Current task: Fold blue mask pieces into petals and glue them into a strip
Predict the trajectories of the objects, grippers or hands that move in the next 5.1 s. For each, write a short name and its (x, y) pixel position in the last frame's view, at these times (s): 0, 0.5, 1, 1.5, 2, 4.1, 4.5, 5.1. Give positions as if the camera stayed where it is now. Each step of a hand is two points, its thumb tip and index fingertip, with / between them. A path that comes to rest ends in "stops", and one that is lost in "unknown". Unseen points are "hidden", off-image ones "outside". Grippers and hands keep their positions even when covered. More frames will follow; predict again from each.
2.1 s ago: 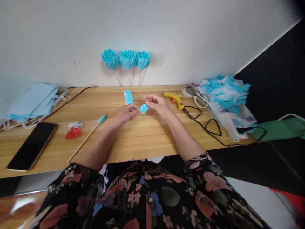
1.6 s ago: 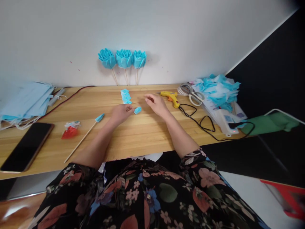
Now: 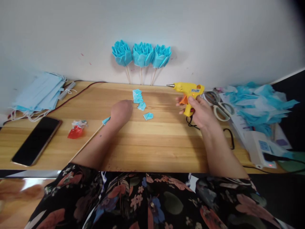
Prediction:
yellow hot glue gun: (189, 92) (186, 98) (176, 101) (163, 99) (162, 101) (167, 104) (168, 103) (175, 113)
folded blue petal: (142, 107) (147, 108) (147, 109) (148, 110) (148, 110) (148, 108) (147, 108) (146, 103)
left hand: (129, 106)/(132, 106) (140, 109)/(141, 111) (138, 108)/(141, 110) (135, 108)/(141, 105) (136, 108)/(141, 106) (142, 109)/(144, 111) (141, 108)/(142, 108) (141, 107)/(143, 105)
right hand: (188, 98)/(183, 98) (186, 101)/(179, 103) (175, 104)/(170, 107) (163, 102)/(161, 108) (161, 105)/(162, 111) (167, 109)/(169, 116) (169, 108)/(170, 116) (175, 116)/(174, 124)

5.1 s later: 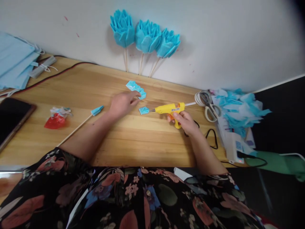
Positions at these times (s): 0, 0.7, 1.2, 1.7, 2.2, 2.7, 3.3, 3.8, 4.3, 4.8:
yellow hot glue gun: (172, 110) (166, 120) (162, 120) (165, 120) (167, 119) (166, 118) (175, 116) (183, 113) (186, 112) (186, 112)
strip of blue petals: (134, 88) (134, 88) (134, 88) (134, 88) (134, 88) (134, 88) (134, 88) (134, 88) (135, 89) (140, 95)
folded blue petal: (142, 95) (141, 95) (141, 95) (141, 95) (141, 95) (141, 95) (141, 95) (141, 95) (141, 95) (144, 102)
left hand: (137, 99)/(138, 98) (139, 107)/(138, 106) (139, 107)/(138, 107) (139, 107)/(138, 107) (138, 107)/(138, 106) (138, 107)/(139, 107) (138, 106)/(138, 107) (139, 106)/(139, 108) (136, 94)/(136, 97) (135, 92)/(135, 95)
right hand: (172, 113)/(169, 120) (164, 121)/(162, 127) (160, 122)/(161, 128) (163, 122)/(164, 127) (164, 121)/(166, 126) (163, 120)/(164, 122) (172, 117)/(171, 114) (186, 103)/(187, 112) (149, 94)/(145, 94) (149, 100)/(148, 102)

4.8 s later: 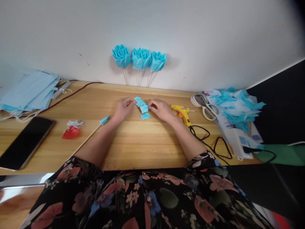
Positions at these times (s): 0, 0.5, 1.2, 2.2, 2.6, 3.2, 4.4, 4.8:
folded blue petal: (145, 116) (145, 116) (145, 116) (145, 116) (145, 116) (145, 116) (146, 111) (146, 108)
folded blue petal: (144, 109) (146, 111) (165, 95) (151, 106) (153, 106) (161, 99) (153, 112) (150, 112)
left hand: (135, 101)/(136, 104) (137, 109)/(141, 110) (137, 106)/(140, 109) (139, 107)/(141, 109) (138, 106)/(139, 107) (141, 112)/(141, 113) (140, 112)/(140, 112) (141, 110)/(139, 111)
right hand: (149, 107)/(148, 108) (151, 109)/(151, 111) (161, 100)/(164, 100) (157, 105)/(156, 107) (158, 104)/(157, 106) (158, 102)/(161, 104) (158, 110)/(157, 111) (156, 109)/(155, 111)

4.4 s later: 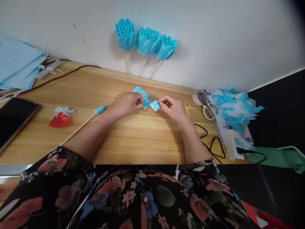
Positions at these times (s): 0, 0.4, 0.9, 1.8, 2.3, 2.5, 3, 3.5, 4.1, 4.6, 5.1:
left hand: (140, 104)/(140, 105) (141, 103)/(139, 103) (143, 103)/(141, 104) (148, 103)/(147, 95) (144, 101)/(146, 93) (145, 102)/(147, 94) (146, 103)/(148, 96) (148, 103)/(150, 93) (150, 104)/(152, 92) (150, 105)/(152, 92) (149, 103)/(149, 88)
right hand: (160, 104)/(158, 105) (158, 103)/(156, 105) (157, 103)/(155, 105) (158, 102)/(156, 104) (155, 102)/(154, 91) (154, 102)/(152, 93) (152, 105)/(150, 98) (151, 107)/(152, 87) (148, 106)/(152, 87) (148, 106)/(149, 92) (151, 104)/(151, 90)

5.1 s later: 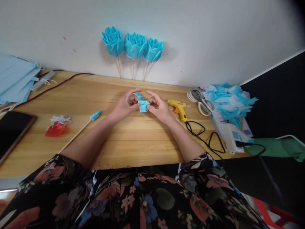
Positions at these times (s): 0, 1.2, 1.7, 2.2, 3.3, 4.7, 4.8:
right hand: (145, 106)/(144, 92) (147, 103)/(145, 86) (146, 102)/(146, 85) (146, 102)/(145, 87) (146, 101)/(139, 91) (150, 95)/(145, 90) (150, 95)/(145, 90)

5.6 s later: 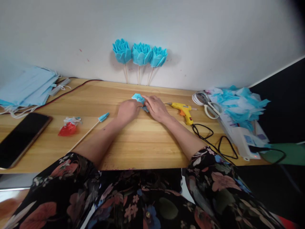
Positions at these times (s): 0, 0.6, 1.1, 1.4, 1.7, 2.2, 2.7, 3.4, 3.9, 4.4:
strip of blue petals: (140, 101) (143, 103) (144, 101) (146, 98) (144, 101) (149, 108) (149, 114) (148, 110) (147, 108) (147, 107)
left hand: (137, 106)/(142, 107) (133, 101)/(139, 100) (132, 99)/(135, 95) (138, 91)/(142, 99) (142, 97)/(139, 102) (145, 97)/(143, 108) (148, 102)/(142, 108) (143, 95)/(142, 107) (145, 99)/(139, 106) (147, 101)/(140, 107)
right hand: (146, 102)/(140, 96) (151, 99)/(147, 97) (147, 99)/(147, 100) (152, 98)/(153, 99) (153, 98)/(152, 96) (152, 98)/(153, 105) (151, 100)/(152, 107) (149, 101)/(154, 108) (151, 99)/(152, 107) (152, 98)/(154, 108)

